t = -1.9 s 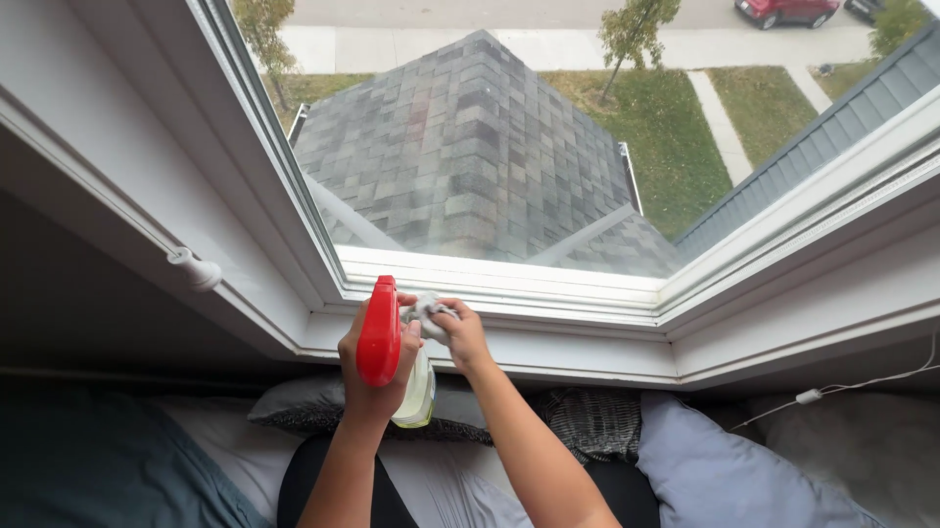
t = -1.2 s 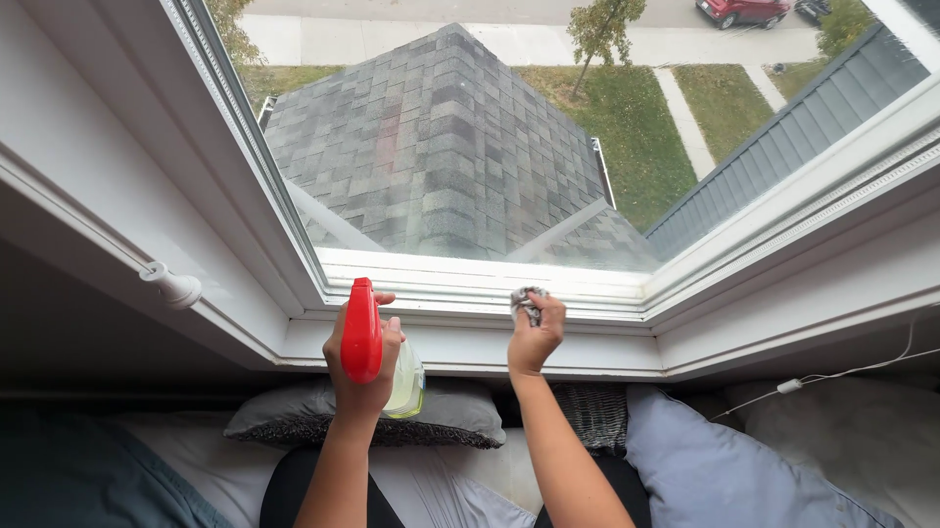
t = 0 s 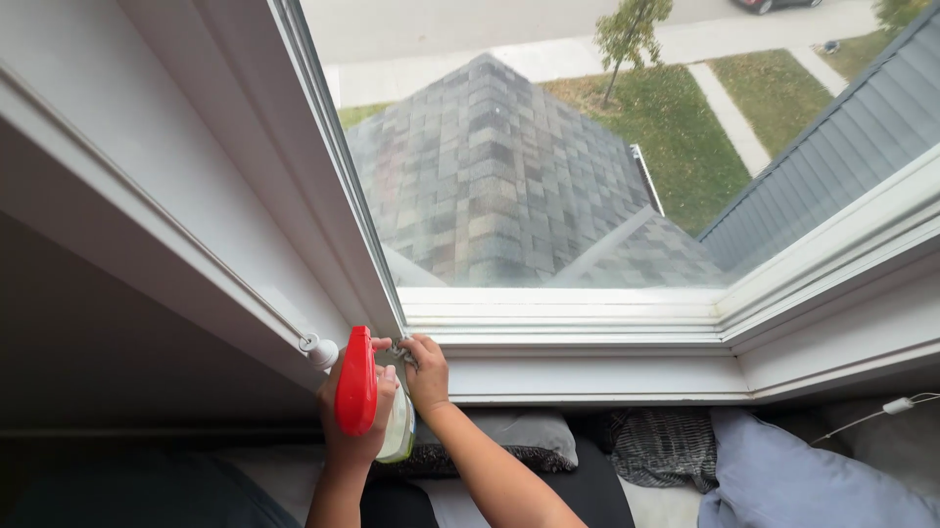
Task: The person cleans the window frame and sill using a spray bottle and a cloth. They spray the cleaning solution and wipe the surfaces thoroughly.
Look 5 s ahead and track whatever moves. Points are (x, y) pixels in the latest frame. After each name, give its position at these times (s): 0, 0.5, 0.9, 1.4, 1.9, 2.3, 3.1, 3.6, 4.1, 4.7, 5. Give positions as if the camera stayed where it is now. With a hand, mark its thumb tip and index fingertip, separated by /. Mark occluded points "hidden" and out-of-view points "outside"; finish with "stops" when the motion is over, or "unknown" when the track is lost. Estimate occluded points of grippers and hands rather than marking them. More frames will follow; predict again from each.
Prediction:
spray bottle with red trigger head: (363, 396) (415, 384) (431, 384) (424, 387) (420, 369) (427, 371) (627, 299) outside hidden hidden hidden
light gray cleaning cloth: (404, 352) (486, 28) (443, 193) (449, 305) (406, 23) (429, 268) outside hidden outside outside outside
left hand: (389, 375)/(373, 333) (443, 360)/(435, 324) (462, 359)/(449, 321) (457, 372)/(444, 336) (451, 342)/(431, 300) (460, 349)/(447, 317) (673, 274)/(649, 226) outside unknown
right hand: (408, 363)/(402, 349) (494, 89)/(484, 67) (449, 232)/(427, 220) (452, 334)/(436, 323) (403, 101)/(379, 84) (443, 312)/(428, 303) outside unknown

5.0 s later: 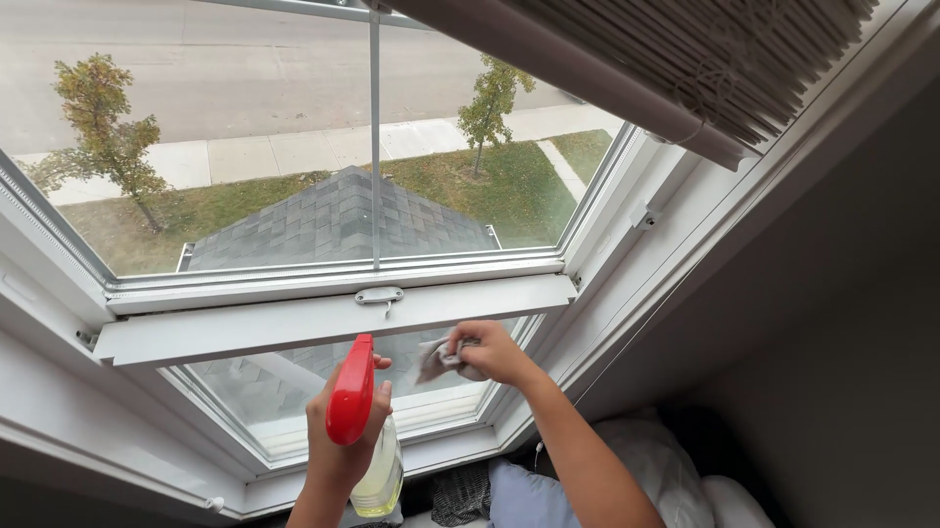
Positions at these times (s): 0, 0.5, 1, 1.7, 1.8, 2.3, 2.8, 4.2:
spray bottle with red trigger head: (354, 412) (337, 397) (324, 390) (306, 394) (293, 407) (272, 411) (242, 414) (171, 427)
light gray cleaning cloth: (448, 359) (553, 271) (549, 276) (425, 274) (435, 277) (396, 283) (389, 286) (300, 293)
left hand: (386, 386)/(377, 357) (368, 383)/(369, 354) (363, 376)/(361, 344) (332, 369)/(329, 343) (323, 377)/(319, 354) (301, 383)/(296, 358) (273, 384)/(270, 360) (201, 394)/(200, 365)
right hand: (462, 353)/(451, 351) (550, 287)/(550, 264) (533, 282)/(539, 267) (425, 290)/(416, 278) (431, 281)/(419, 273) (421, 286)/(408, 283) (392, 287)/(379, 284) (310, 301)/(297, 300)

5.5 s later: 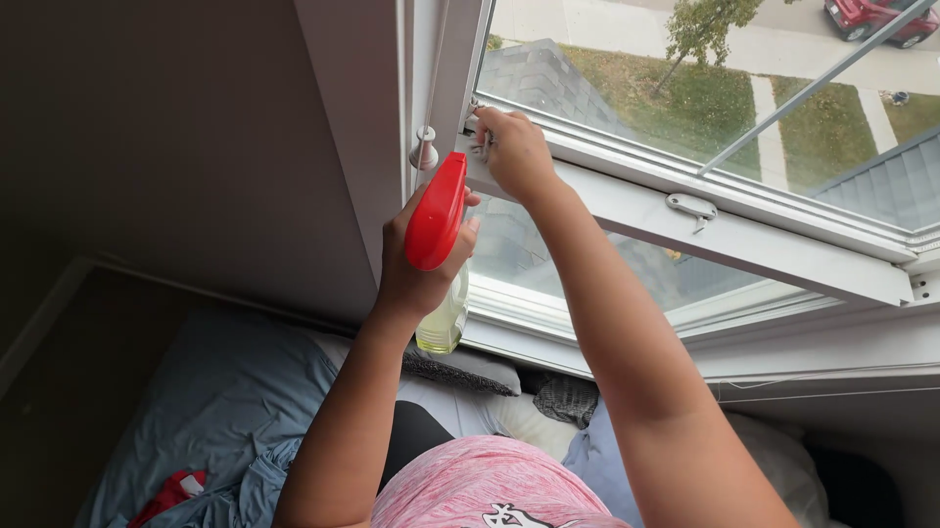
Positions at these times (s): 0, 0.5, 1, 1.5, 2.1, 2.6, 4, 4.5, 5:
spray bottle with red trigger head: (436, 239) (445, 254) (493, 272) (491, 273) (459, 271) (436, 275) (448, 274) (444, 271) (452, 273)
light gray cleaning cloth: (480, 131) (503, 152) (562, 221) (596, 233) (545, 231) (529, 230) (493, 234) (496, 246) (502, 244)
left hand: (474, 225)/(470, 191) (480, 238)/(477, 206) (526, 258)/(523, 216) (525, 261)/(522, 225) (489, 259)/(487, 224) (464, 260)/(461, 231) (476, 261)/(474, 228) (473, 259)/(469, 223) (480, 262)/(480, 231)
right hand: (502, 139)/(479, 121) (528, 166)/(505, 148) (582, 180)/(572, 184) (726, 169)/(726, 171) (487, 185)/(485, 176) (482, 218)/(472, 178) (492, 201)/(482, 176) (496, 212)/(488, 180) (518, 211)/(505, 178)

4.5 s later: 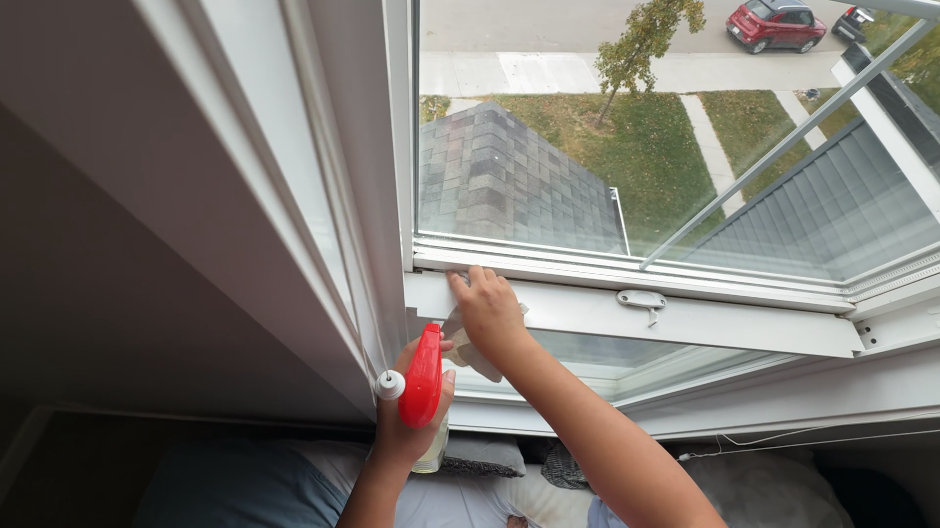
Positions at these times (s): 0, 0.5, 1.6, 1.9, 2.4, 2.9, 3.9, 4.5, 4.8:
spray bottle with red trigger head: (423, 395) (432, 393) (439, 398) (452, 387) (458, 388) (455, 386) (452, 381) (469, 377) (462, 381)
light gray cleaning cloth: (473, 340) (478, 337) (490, 328) (492, 337) (501, 341) (481, 307) (501, 337) (536, 338) (494, 307)
left hand: (450, 374)/(439, 336) (459, 375)/(452, 339) (468, 378)/(461, 343) (480, 367)/(472, 332) (484, 368)/(475, 332) (483, 368)/(470, 324) (480, 359)/(473, 328) (498, 359)/(489, 321) (492, 362)/(484, 328)
right hand: (467, 305)/(452, 274) (488, 301)/(468, 270) (506, 311)/(485, 274) (498, 315)/(476, 276) (493, 306)/(480, 282) (477, 317)/(471, 277) (517, 320)/(498, 270) (546, 335)/(529, 277) (504, 319)/(484, 273)

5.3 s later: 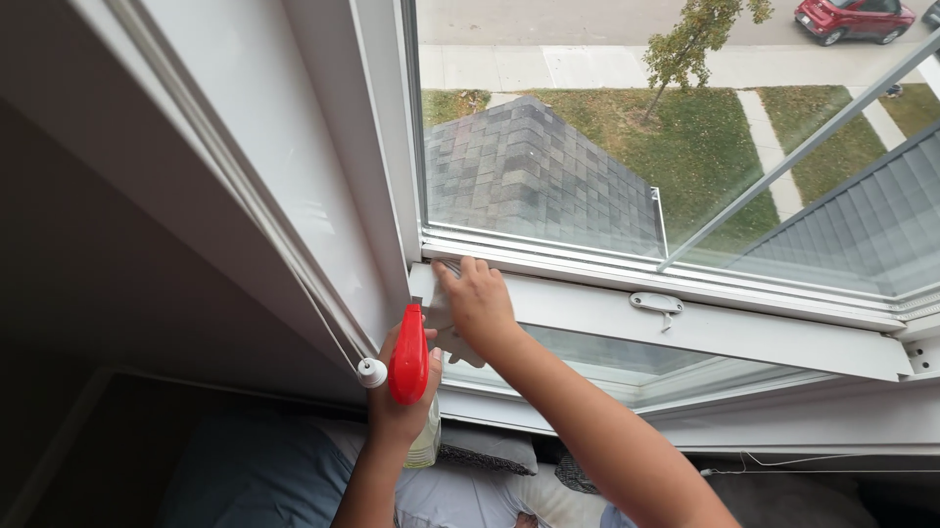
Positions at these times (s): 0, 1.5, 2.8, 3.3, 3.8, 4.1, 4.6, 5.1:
spray bottle with red trigger head: (411, 377) (484, 405) (616, 437) (710, 449) (723, 433) (683, 434) (602, 442) (594, 439)
light gray cleaning cloth: (448, 320) (544, 343) (652, 358) (745, 403) (867, 358) (763, 341) (698, 334) (697, 330)
left hand: (437, 354)/(420, 317) (514, 384)/(494, 339) (658, 427)/(647, 382) (762, 447)/(751, 400) (770, 423)/(752, 386) (716, 419)/(704, 380) (632, 420)/(614, 387) (624, 419)/(608, 383)
right hand: (458, 316)/(441, 260) (569, 297)/(553, 274) (705, 350)/(688, 338) (767, 397)/(753, 371) (820, 361)/(834, 350) (730, 356)/(739, 334) (697, 352)/(685, 333) (712, 358)/(694, 325)

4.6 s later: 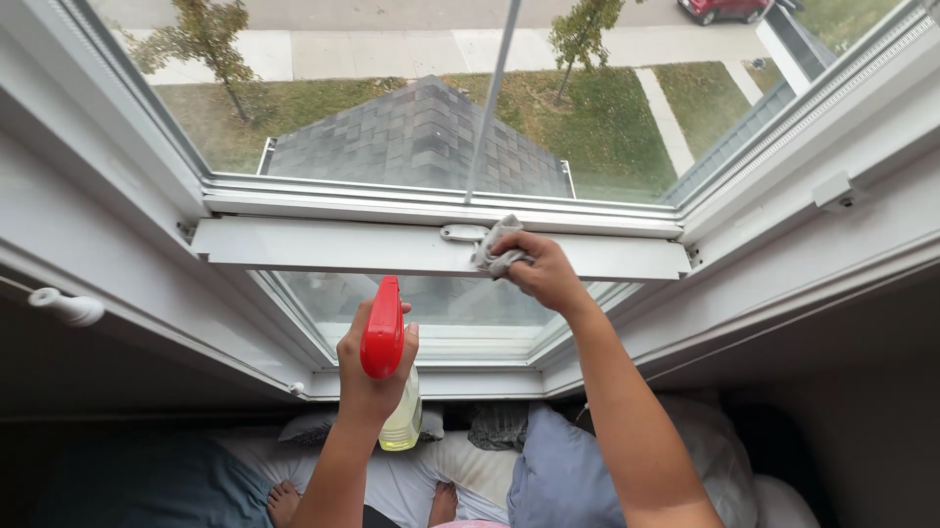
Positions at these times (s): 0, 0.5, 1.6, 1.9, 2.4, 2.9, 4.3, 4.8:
spray bottle with red trigger head: (386, 352) (374, 350) (342, 324) (339, 339) (385, 334) (401, 329) (476, 317) (487, 321)
light gray cleaning cloth: (501, 249) (494, 244) (422, 235) (584, 234) (648, 236) (533, 228) (873, 182) (740, 242)
left hand: (413, 327)/(400, 302) (402, 326)/(388, 298) (374, 299)/(360, 273) (373, 315)/(361, 282) (419, 315)/(406, 285) (435, 313)/(427, 283) (512, 309)/(509, 278) (522, 318)/(520, 289)
right hand: (502, 266)/(490, 250) (511, 268)/(490, 240) (418, 259)/(400, 243) (622, 206)/(624, 197) (635, 247)/(659, 231) (539, 248)/(541, 231) (800, 158)/(823, 156) (693, 249)/(710, 238)

